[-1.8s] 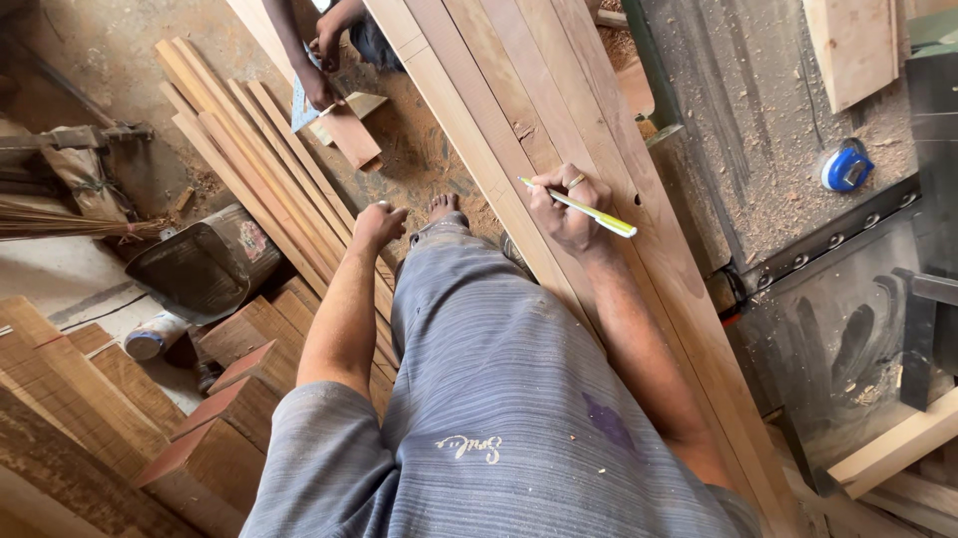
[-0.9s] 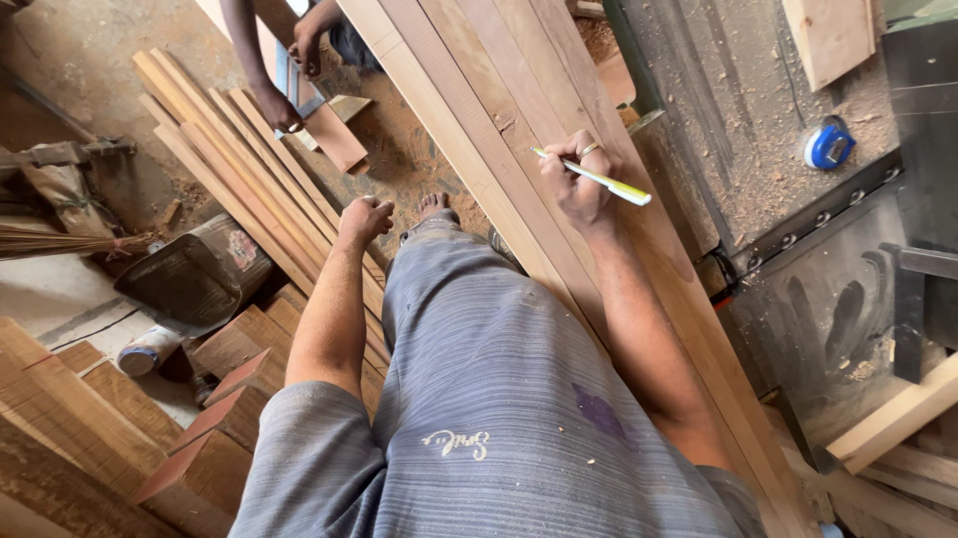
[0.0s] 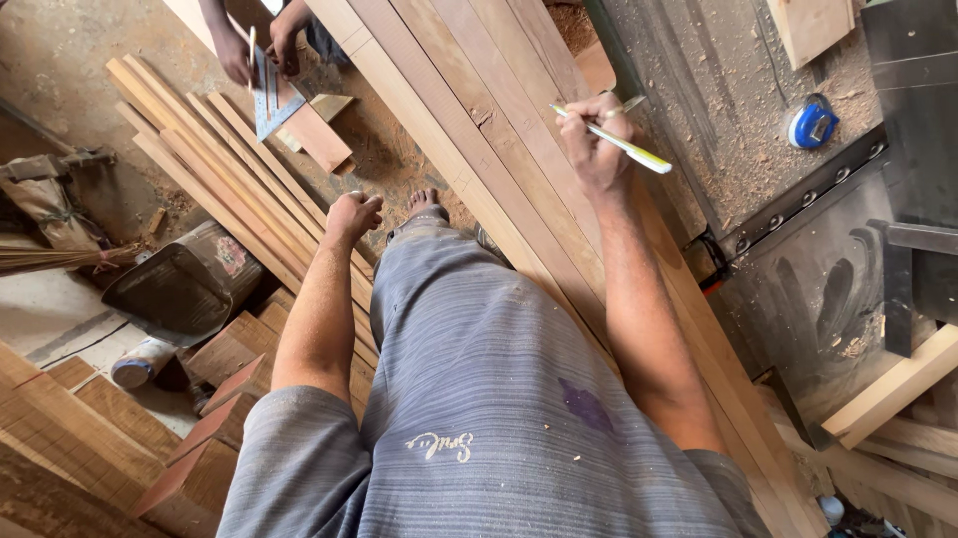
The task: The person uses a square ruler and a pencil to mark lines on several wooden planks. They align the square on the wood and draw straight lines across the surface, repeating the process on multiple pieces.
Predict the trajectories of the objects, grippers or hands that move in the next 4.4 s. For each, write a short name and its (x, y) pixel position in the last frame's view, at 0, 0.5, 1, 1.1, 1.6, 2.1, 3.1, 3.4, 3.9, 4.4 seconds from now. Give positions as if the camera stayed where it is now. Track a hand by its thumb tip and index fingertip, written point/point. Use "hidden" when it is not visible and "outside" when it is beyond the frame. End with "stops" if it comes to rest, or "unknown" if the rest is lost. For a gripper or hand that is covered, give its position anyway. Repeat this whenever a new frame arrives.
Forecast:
yellow and white pen: (614, 140) (643, 127) (692, 176) (714, 219) (696, 362) (755, 474) outside outside outside outside
dark metal try square: (898, 293) (898, 293) (898, 293) (898, 293) (898, 293) (898, 293) (906, 336) (864, 532) outside (763, 502)
left hand: (380, 196)/(377, 209) (381, 194)/(377, 208) (358, 180)/(355, 183) (327, 148)/(321, 141) (605, 68)/(595, 73) (863, 299)/(875, 284) (913, 300)/(907, 293) (909, 508)/(909, 501) outside (833, 491)/(826, 463)
right hand: (578, 109)/(578, 114) (605, 96)/(600, 106) (664, 138)/(659, 140) (697, 177)/(697, 173) (712, 334)/(710, 333) (791, 456)/(786, 449) outside outside outside outside

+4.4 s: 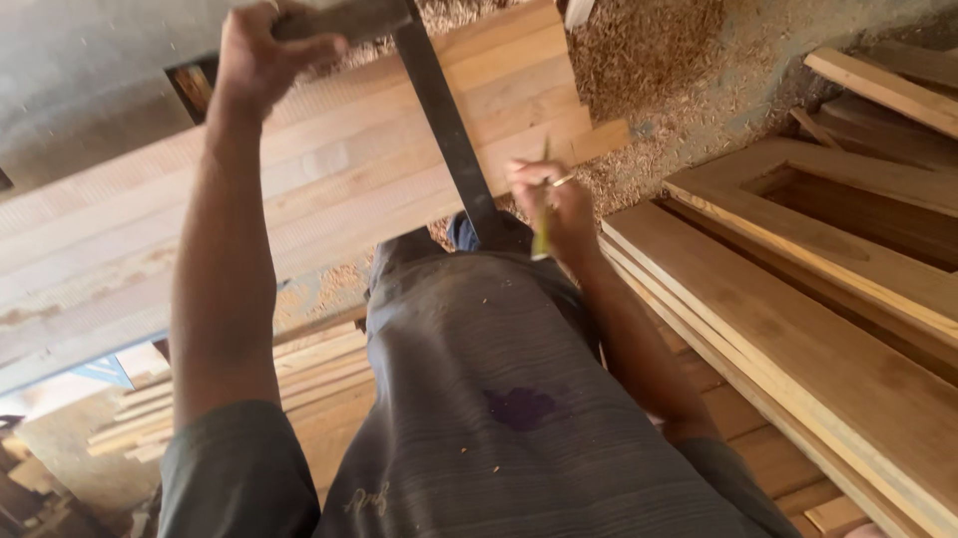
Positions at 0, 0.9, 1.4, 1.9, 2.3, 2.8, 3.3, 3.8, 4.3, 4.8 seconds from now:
yellow and white pen: (542, 206) (579, 161) (576, 162) (579, 162) (578, 161) (575, 161) (515, 68) (525, 98) (543, 147) (561, 193)
dark metal try square: (446, 123) (467, 131) stops
left hand: (342, 43)/(320, 27) (372, 67)/(344, 52) (366, 67)/(349, 52) (369, 69)/(352, 45) (367, 67)/(351, 56) (367, 68)/(351, 63) (377, 65)/(350, 54) (375, 64)/(352, 54) (379, 66)/(350, 47) (371, 69)/(344, 42)
right hand: (519, 182)/(517, 177) (557, 145)/(552, 147) (555, 148)/(549, 147) (556, 150)/(550, 146) (555, 148)/(548, 146) (552, 146)/(547, 146) (490, 54)/(491, 70) (499, 83)/(493, 86) (483, 37)/(492, 58) (526, 175)/(529, 183)

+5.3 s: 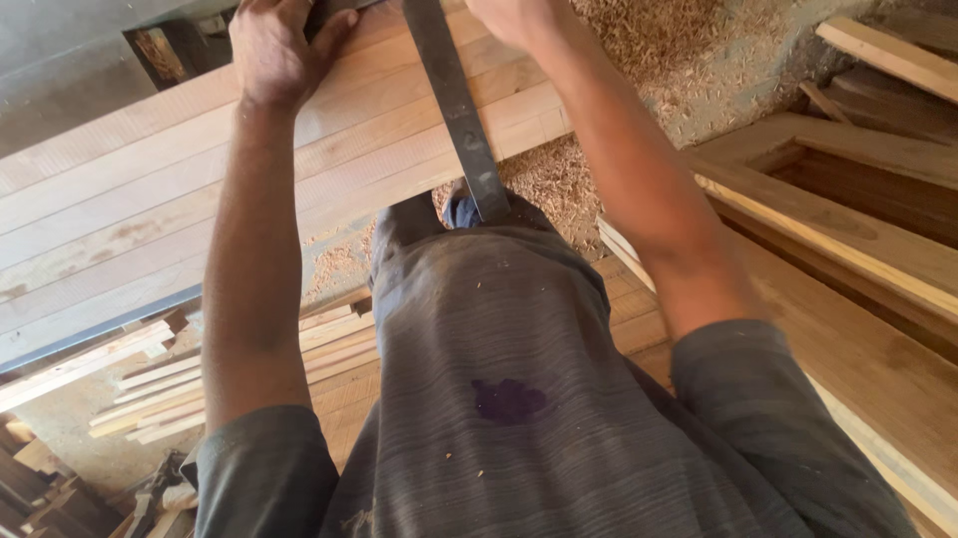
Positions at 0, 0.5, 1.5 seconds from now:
yellow and white pen: (547, 183) (549, 202) (533, 160)
left hand: (348, 23)/(322, 2) (344, 22)/outside (363, 21)/outside
right hand: (455, 4)/(478, 28) (527, 191)/(523, 192) (478, 181)/(485, 119)

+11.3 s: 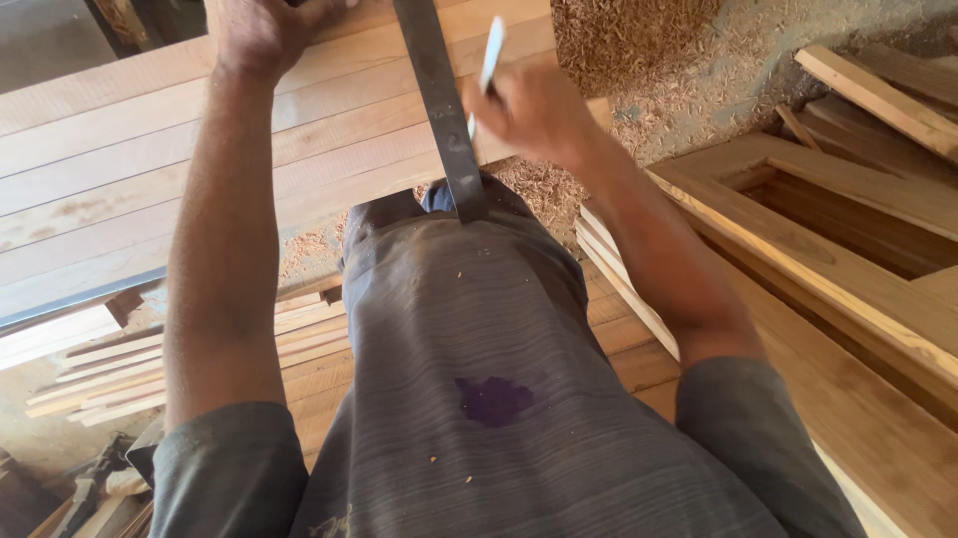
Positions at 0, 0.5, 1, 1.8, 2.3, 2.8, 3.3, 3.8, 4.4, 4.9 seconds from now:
yellow and white pen: (485, 75) (531, 212) (606, 182) (582, 159) (543, 103) (514, 116) (506, 72) (612, 194) (648, 160) (663, 179)
dark metal try square: hidden hidden (437, 92) (444, 88) (446, 88) (448, 86) (445, 86) (433, 89) (420, 93) (491, 83)
right hand: (468, 87)/(492, 114) (505, 205)/(506, 205) (583, 164)/(572, 159) (561, 141)/(551, 136) (516, 76)/(507, 69) (496, 101)/(494, 97) (477, 52)/(480, 54) (596, 178)/(577, 165) (641, 147)/(626, 129) (660, 162)/(644, 142)

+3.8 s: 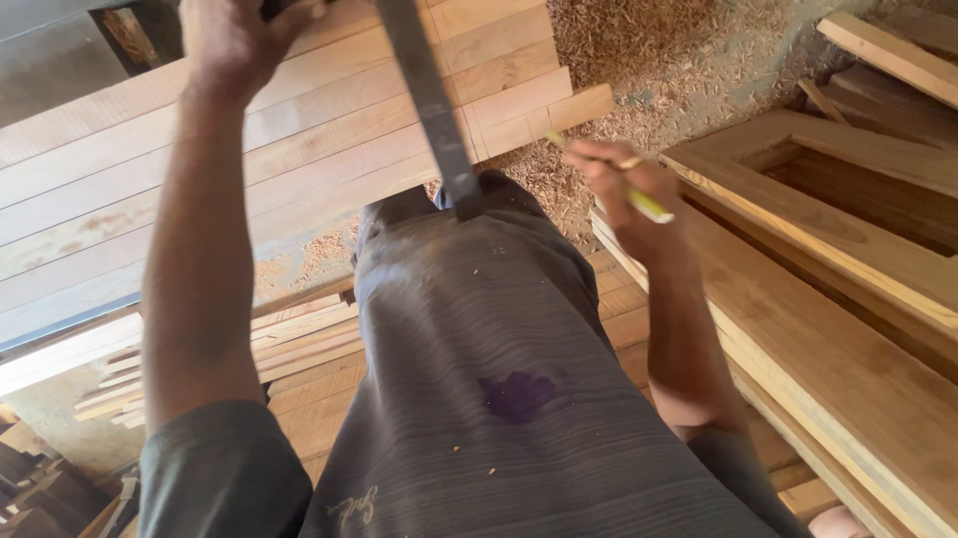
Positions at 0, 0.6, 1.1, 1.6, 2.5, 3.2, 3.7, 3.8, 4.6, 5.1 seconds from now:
yellow and white pen: (617, 182) (653, 146) (671, 165) (657, 133) (557, 12) (572, 80) (568, 71) (568, 69) (666, 142) (617, 111)
dark metal try square: (434, 87) (422, 91) (492, 77) (493, 69) (495, 68) (494, 63) (493, 61) (494, 64) (515, 65) (518, 60)
right hand: (600, 167)/(580, 155) (645, 133)/(629, 115) (666, 147)/(650, 127) (655, 119)/(637, 99) outside (550, 94)/(558, 110) unknown

